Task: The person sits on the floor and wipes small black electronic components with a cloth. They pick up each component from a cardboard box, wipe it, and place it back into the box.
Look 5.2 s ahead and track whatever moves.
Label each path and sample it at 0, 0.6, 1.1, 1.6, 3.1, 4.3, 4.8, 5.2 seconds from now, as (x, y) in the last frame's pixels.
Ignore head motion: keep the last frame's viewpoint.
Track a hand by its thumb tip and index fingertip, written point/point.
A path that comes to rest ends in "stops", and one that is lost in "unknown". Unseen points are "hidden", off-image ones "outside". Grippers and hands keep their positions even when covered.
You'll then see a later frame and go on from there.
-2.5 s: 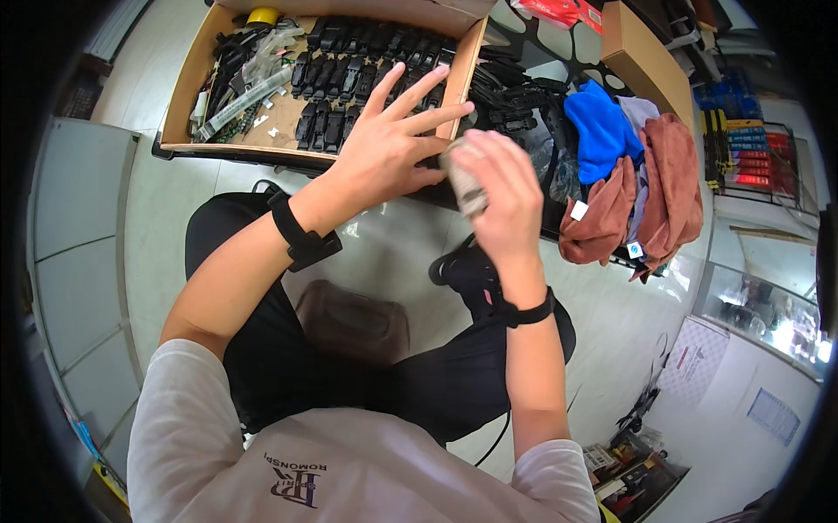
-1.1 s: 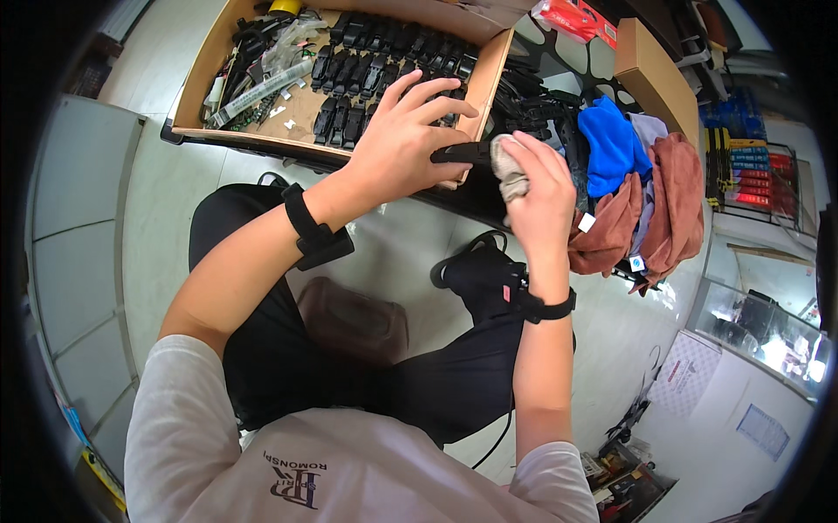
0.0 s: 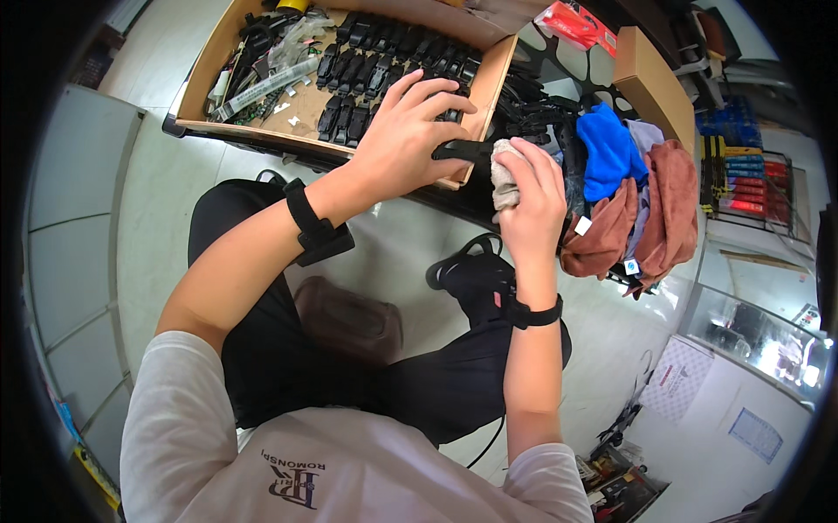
beige wiping cloth: (504, 175) (509, 194) (512, 193) (512, 197) (497, 196) (503, 211) stops
right hand: (510, 178)/(503, 153) (516, 194)/(512, 160) (522, 193)/(517, 160) (528, 198)/(508, 165) (509, 202)/(503, 157) (517, 210)/(500, 179) stops

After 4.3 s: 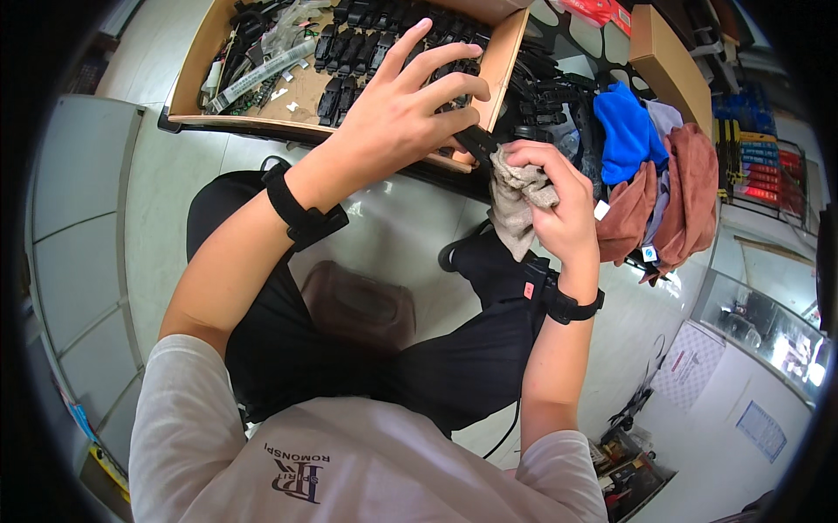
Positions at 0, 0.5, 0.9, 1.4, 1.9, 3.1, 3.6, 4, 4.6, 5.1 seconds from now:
beige wiping cloth: (519, 196) (522, 196) (523, 199) (519, 180) (503, 161) (506, 161) (506, 161) (506, 162) (504, 161) (499, 160)
small black electronic component: (478, 143) (482, 139) (483, 145) (479, 132) (367, 51) (301, 85) (306, 99) (309, 99) stops
left hand: (454, 141)/(468, 117) (456, 141)/(475, 119) (456, 148)/(472, 124) (457, 135)/(465, 116) (359, 62)/(359, 32) (286, 95)/(291, 77) (301, 102)/(294, 91) (303, 105)/(296, 89) (314, 90)/(300, 85) (312, 86)/(308, 72)
right hand: (533, 195)/(515, 162) (530, 190)/(518, 150) (533, 188)/(513, 155) (530, 173)/(529, 142) (518, 151)/(517, 121) (511, 148)/(518, 119) (510, 147)/(518, 119) (511, 149)/(519, 121) (511, 148)/(518, 119) (505, 148)/(511, 119)

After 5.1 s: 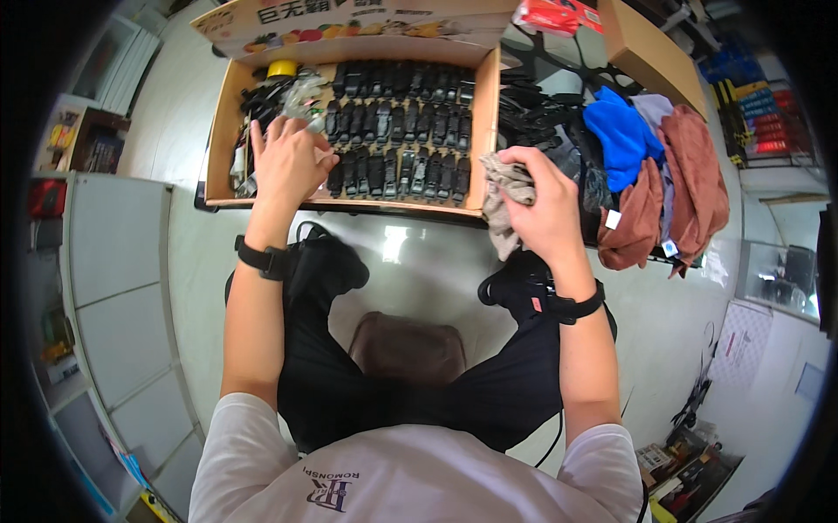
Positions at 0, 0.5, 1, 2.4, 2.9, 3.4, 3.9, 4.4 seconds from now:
beige wiping cloth: (504, 199) (482, 196) (506, 210) (492, 217) (553, 191) (501, 202) (485, 213) (499, 201)
small black electronic component: hidden hidden (562, 171) (491, 159) (461, 162) (449, 201) (454, 196) (459, 191)
left hand: (329, 160)/(322, 147) (471, 193)/(502, 147) (484, 213)/(513, 186) (464, 207)/(490, 181) (459, 197)/(471, 182) (456, 215)/(453, 205) (449, 196)/(456, 180) (456, 199)/(463, 180)
right hand: (508, 186)/(506, 159) (487, 216)/(480, 204) (548, 188)/(562, 153) (474, 248)/(492, 177) (533, 193)/(564, 157) (500, 208)/(501, 175) (487, 219)/(465, 191) (507, 212)/(485, 180)

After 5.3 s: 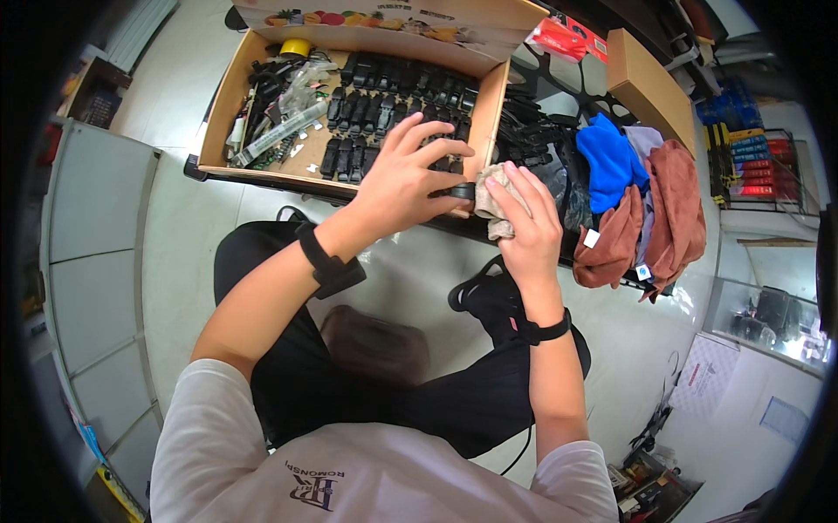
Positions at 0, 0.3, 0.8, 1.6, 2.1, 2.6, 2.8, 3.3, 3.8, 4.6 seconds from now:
beige wiping cloth: (496, 197) (474, 208) (508, 202) (485, 194) (507, 198) (499, 200) (478, 203) (475, 203) (500, 205) (482, 210)
small black electronic component: (454, 192) (456, 192) (458, 192) (448, 190) (449, 196) (453, 198) (440, 198) (438, 197) (455, 201) (449, 199)
right hand: (508, 216)/(491, 179) (478, 222)/(455, 196) (512, 218)/(497, 185) (493, 218)/(477, 181) (492, 213)/(479, 192) (503, 214)/(486, 186) (487, 218)/(464, 192) (486, 221)/(460, 194) (500, 223)/(489, 189) (491, 231)/(475, 199)

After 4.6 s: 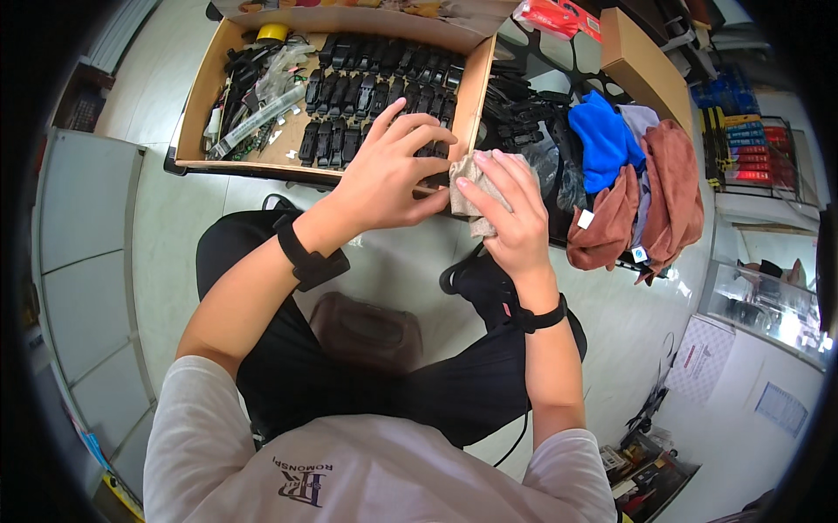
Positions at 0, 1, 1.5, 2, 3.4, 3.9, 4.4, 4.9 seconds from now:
beige wiping cloth: (471, 191) (473, 191) (497, 183) (504, 185) (503, 182) (477, 183) (445, 185) (449, 197)
small black electronic component: (436, 180) (437, 184) (447, 183) (452, 181) (445, 169) (432, 171) (420, 162) (409, 153)
left hand: (443, 191)/(445, 169) (430, 191)/(447, 174) (436, 192)/(451, 173) (441, 192)/(451, 172) (437, 174)/(449, 158) (432, 173)/(446, 159) (418, 162)/(431, 151) (424, 170)/(432, 158)
right hand: (482, 212)/(463, 180) (485, 210)/(464, 180) (501, 204)/(483, 167) (507, 201)/(493, 167) (504, 206)/(486, 166) (484, 196)/(464, 163) (449, 192)/(433, 160) (462, 199)/(446, 170)

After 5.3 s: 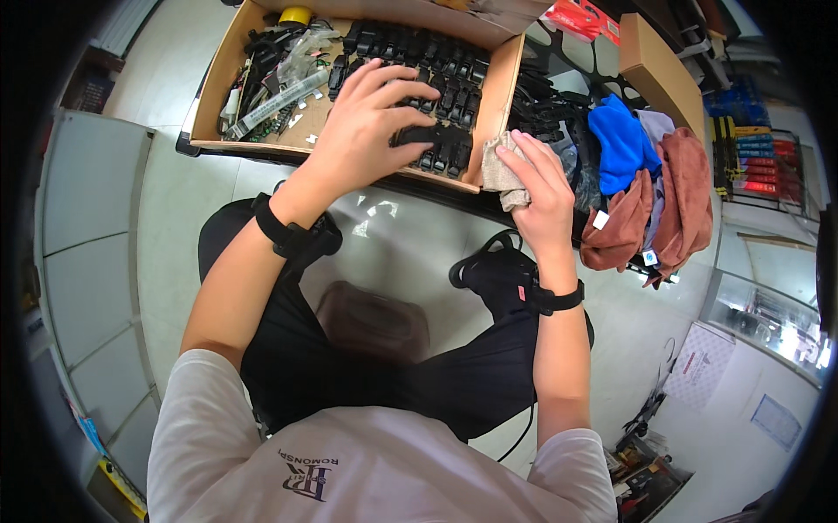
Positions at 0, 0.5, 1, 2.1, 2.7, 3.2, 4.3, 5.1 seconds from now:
beige wiping cloth: (504, 170) (492, 166) (494, 168) (463, 169) (456, 173) (468, 175) (492, 176) (490, 175)
small black electronic component: (426, 136) (432, 158) (431, 165) (312, 120) (316, 127) stops
small black electronic component: hidden hidden hidden hidden hidden hidden (554, 157) (534, 136)
left hand: (416, 143)/(426, 125) (418, 167)/(440, 138) (424, 206)/(445, 131) (302, 149)/(323, 96) (310, 124)/(323, 91) (439, 171)/(487, 142) (450, 166)/(487, 145) (456, 162)/(493, 148)
right hand: (513, 183)/(496, 148) (463, 182)/(447, 172) (457, 189)/(455, 180) (469, 186)/(437, 165) (482, 182)/(452, 131) (473, 182)/(491, 121) (537, 160)/(570, 142) (524, 142)/(535, 119)

